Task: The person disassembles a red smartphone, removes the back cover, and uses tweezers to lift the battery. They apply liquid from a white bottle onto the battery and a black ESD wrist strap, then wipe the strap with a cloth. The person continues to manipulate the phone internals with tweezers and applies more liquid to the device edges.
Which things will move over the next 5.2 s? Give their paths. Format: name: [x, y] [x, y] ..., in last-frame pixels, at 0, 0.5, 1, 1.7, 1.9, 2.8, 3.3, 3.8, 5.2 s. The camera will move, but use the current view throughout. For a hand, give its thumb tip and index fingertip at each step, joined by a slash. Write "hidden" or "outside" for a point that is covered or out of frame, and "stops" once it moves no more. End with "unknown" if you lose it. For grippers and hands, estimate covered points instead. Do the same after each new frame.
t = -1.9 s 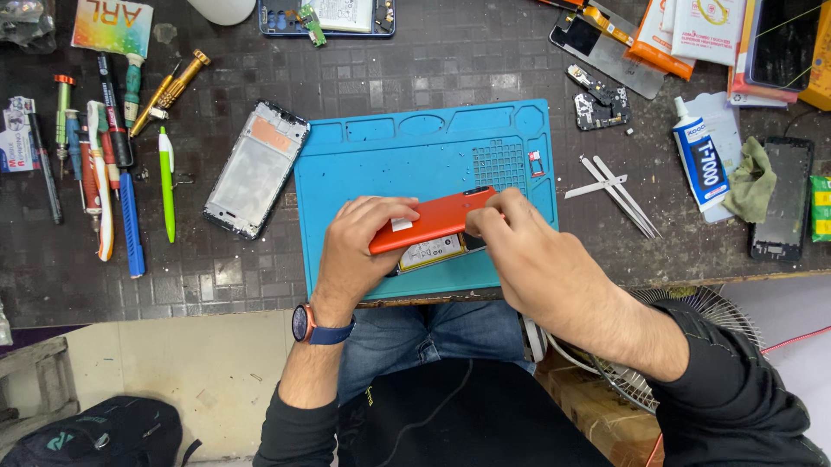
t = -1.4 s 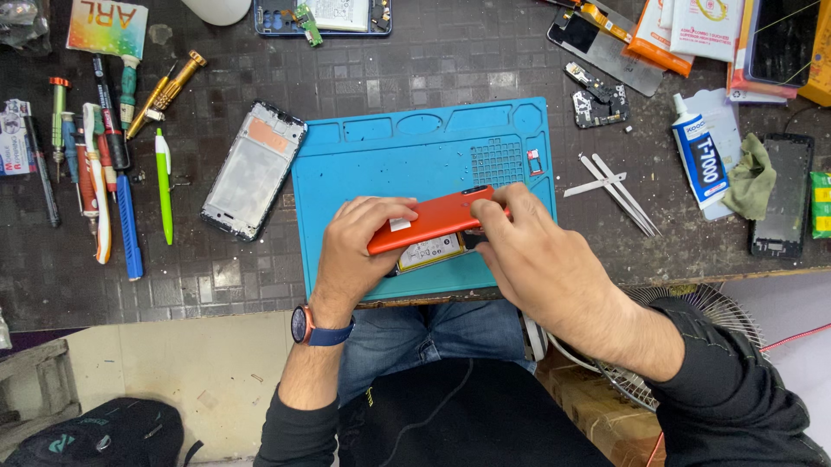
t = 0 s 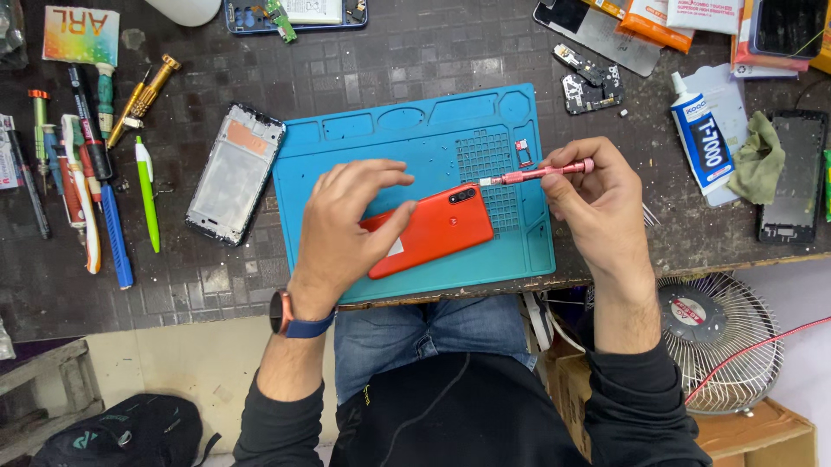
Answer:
red phone back cover: [426, 231] [426, 231] [426, 231] [417, 237] [420, 233] [411, 229] [411, 228] [407, 226] [406, 223]
phone body with exposed battery: hidden hidden hidden hidden hidden [418, 262] [418, 261] [411, 261] [396, 263]
pink precision screwdriver: [535, 174] [529, 175] [574, 230] [548, 240] [551, 238] [484, 246] [483, 226] [470, 224] [458, 209]
left hand: [408, 207]/[403, 186] [453, 192]/[447, 185] [434, 240]/[409, 172] [406, 275]/[402, 210] [406, 271]/[400, 211] [404, 260]/[389, 214] stops
right hand: [545, 173]/[555, 162] [542, 173]/[551, 164] [591, 208]/[595, 184] [563, 214]/[560, 198] [565, 212]/[568, 195] [455, 261]/[493, 229] [445, 259]/[491, 217] [438, 255]/[479, 223] [431, 247]/[473, 231]

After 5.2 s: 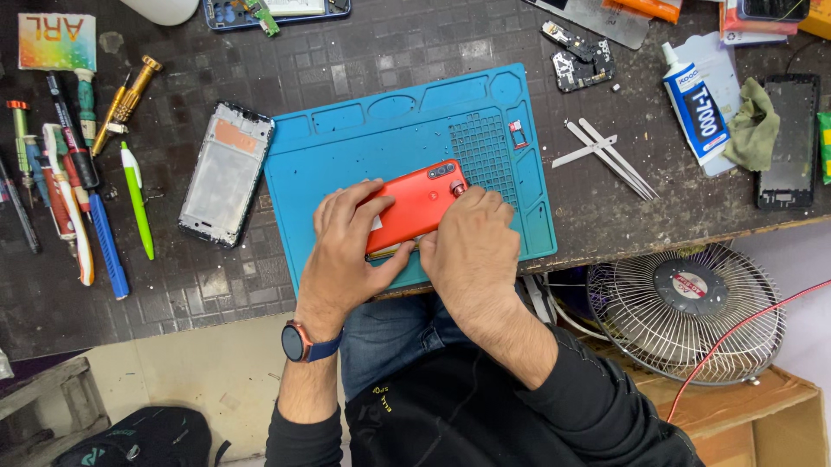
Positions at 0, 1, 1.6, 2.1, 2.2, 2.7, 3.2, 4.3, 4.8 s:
pink precision screwdriver: [460, 191] [454, 193] [460, 198] [473, 202] [474, 200] [465, 195] [469, 199] [497, 203] [522, 178]
black plastic motherboard shield: hidden hidden hidden [460, 229] [459, 229] [458, 227] [458, 226] [479, 200] [492, 169]
right hand: [434, 231]/[476, 212] [434, 230]/[473, 213] [436, 233]/[475, 210] [442, 237]/[486, 214] [442, 236]/[487, 212] [442, 233]/[478, 217] [454, 237]/[488, 215] [482, 228]/[501, 193] [505, 199]/[532, 164]

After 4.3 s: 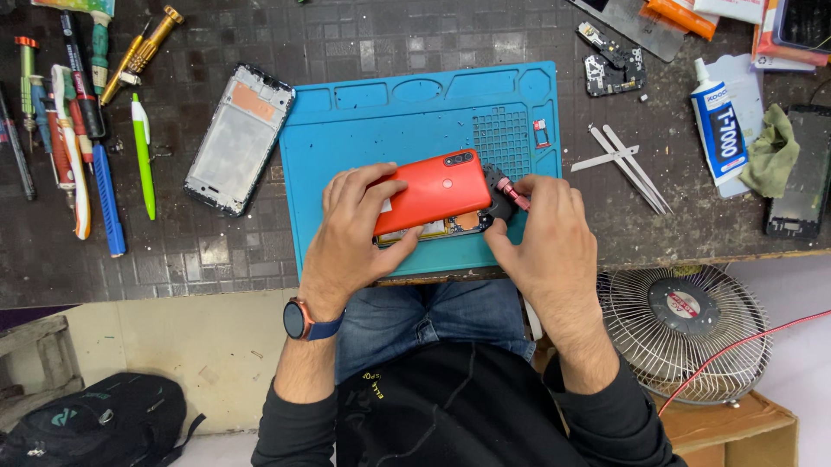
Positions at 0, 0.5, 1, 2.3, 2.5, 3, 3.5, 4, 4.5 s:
red phone back cover: [427, 192] [428, 193] [427, 194] [426, 198] [429, 202] [428, 205] [425, 208] [437, 209] [442, 217]
phone body with exposed battery: [428, 231] [432, 229] [432, 230] [431, 233] [434, 234] [434, 238] [441, 220] [450, 201] [458, 182]
pink precision screwdriver: [518, 198] [546, 177] [558, 125] [574, 141] stops
black plastic motherboard shield: [500, 195] [516, 164] [505, 128] stops
left hand: [415, 231]/[399, 185] [418, 231]/[402, 186] [418, 233]/[402, 186] [415, 233]/[402, 190] [418, 238]/[406, 192] [427, 250]/[406, 172] [420, 238]/[416, 171] [421, 242]/[432, 173] [428, 241]/[443, 180]
right hand: [501, 222]/[525, 189] [527, 196]/[560, 164] [557, 148]/[570, 111] [507, 218]/[516, 193] [496, 216]/[501, 194] [485, 222]/[493, 205] [494, 217]/[493, 208] [508, 207]/[503, 198] [514, 216]/[510, 208]

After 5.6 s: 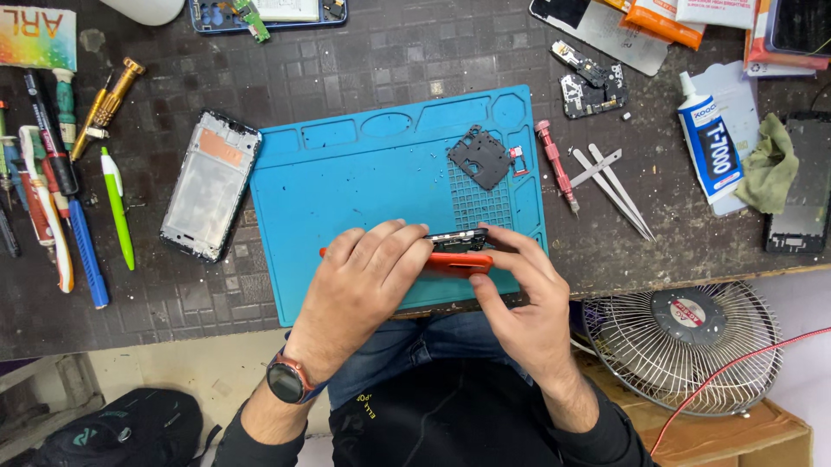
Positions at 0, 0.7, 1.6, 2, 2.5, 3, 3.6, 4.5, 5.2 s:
left hand: [408, 266]/[423, 238] [412, 271]/[424, 250] [408, 272]/[423, 250] [409, 276]/[422, 254] [410, 273]/[421, 254] [410, 273]/[422, 252] [409, 272]/[422, 244] [414, 300]/[421, 234] [413, 292]/[415, 214]
right hand: [476, 279]/[477, 255] [473, 277]/[472, 252] [487, 276]/[449, 245] [488, 277]/[448, 247] [489, 279]/[449, 247] [490, 267]/[451, 244] [485, 267]/[460, 252] [464, 258]/[461, 240] [462, 258]/[466, 234]

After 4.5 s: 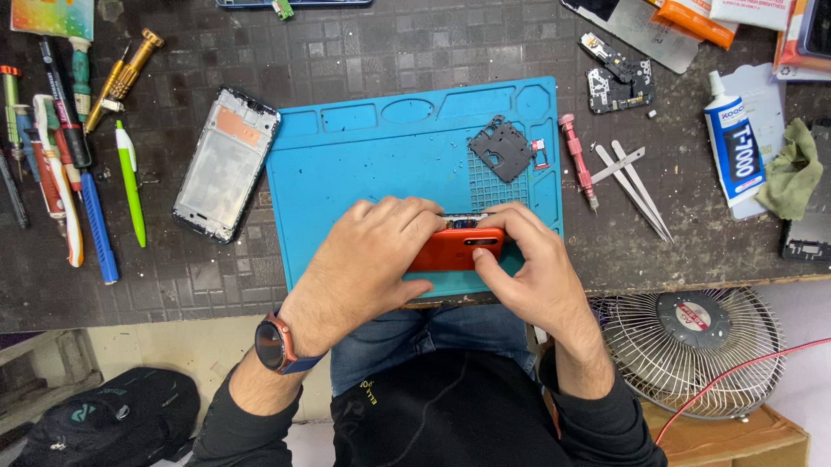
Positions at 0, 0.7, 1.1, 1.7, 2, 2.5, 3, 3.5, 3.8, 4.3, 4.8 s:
red phone back cover: [439, 250] [429, 252] [427, 255] [428, 257] [469, 72] [436, 52] [429, 59] stops
phone body with exposed battery: [449, 222] [444, 221] [439, 224] [417, 235] [418, 252] [419, 245] [421, 248] [424, 222] [450, 235] [431, 236] [432, 236]
left hand: [426, 291]/[436, 225] [425, 284]/[431, 204] [425, 284]/[435, 200] [403, 343]/[361, 174] [390, 249]/[350, 181] [422, 285]/[419, 210] [421, 279]/[418, 218] [437, 261]/[403, 202] [466, 253]/[462, 196] [430, 235]/[467, 223] [386, 208]/[465, 218]
right hand: [478, 252]/[476, 233] [475, 251]/[481, 227] [475, 252]/[473, 230] [500, 244]/[491, 234] [549, 109]/[555, 109] [515, 75]/[500, 57] [528, 87]/[496, 77] [552, 120]/[550, 104] [486, 254]/[505, 226] [487, 238]/[492, 229] [465, 226]/[467, 214]

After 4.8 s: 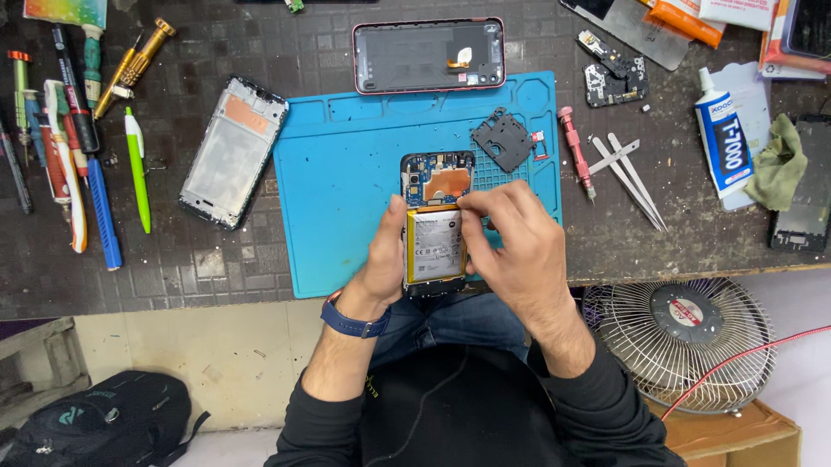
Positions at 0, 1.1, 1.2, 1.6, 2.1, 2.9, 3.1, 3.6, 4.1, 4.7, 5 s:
steel tweezers: [635, 179] [635, 179] [635, 179] [635, 179] [635, 179] [635, 179] [635, 179] [638, 175] [651, 172] [738, 217] [586, 246]
left hand: [392, 197]/[466, 208] [408, 211]/[471, 221] [407, 214]/[471, 218] [409, 208]/[472, 212] [403, 206]/[456, 209] [387, 201]/[465, 193] [393, 197]/[465, 192] [396, 197]/[465, 192] [398, 200]/[466, 193] [388, 197]/[463, 192] [387, 198]/[463, 190]
right hand: [468, 214]/[470, 201] [469, 208]/[475, 198] [471, 204]/[477, 199] [473, 201]/[478, 194] [460, 222]/[464, 211] [434, 288]/[423, 275] [459, 266]/[453, 258] [642, 217]/[653, 217] [680, 212]/[684, 205] [793, 224]/[770, 223] [577, 248]/[587, 240]

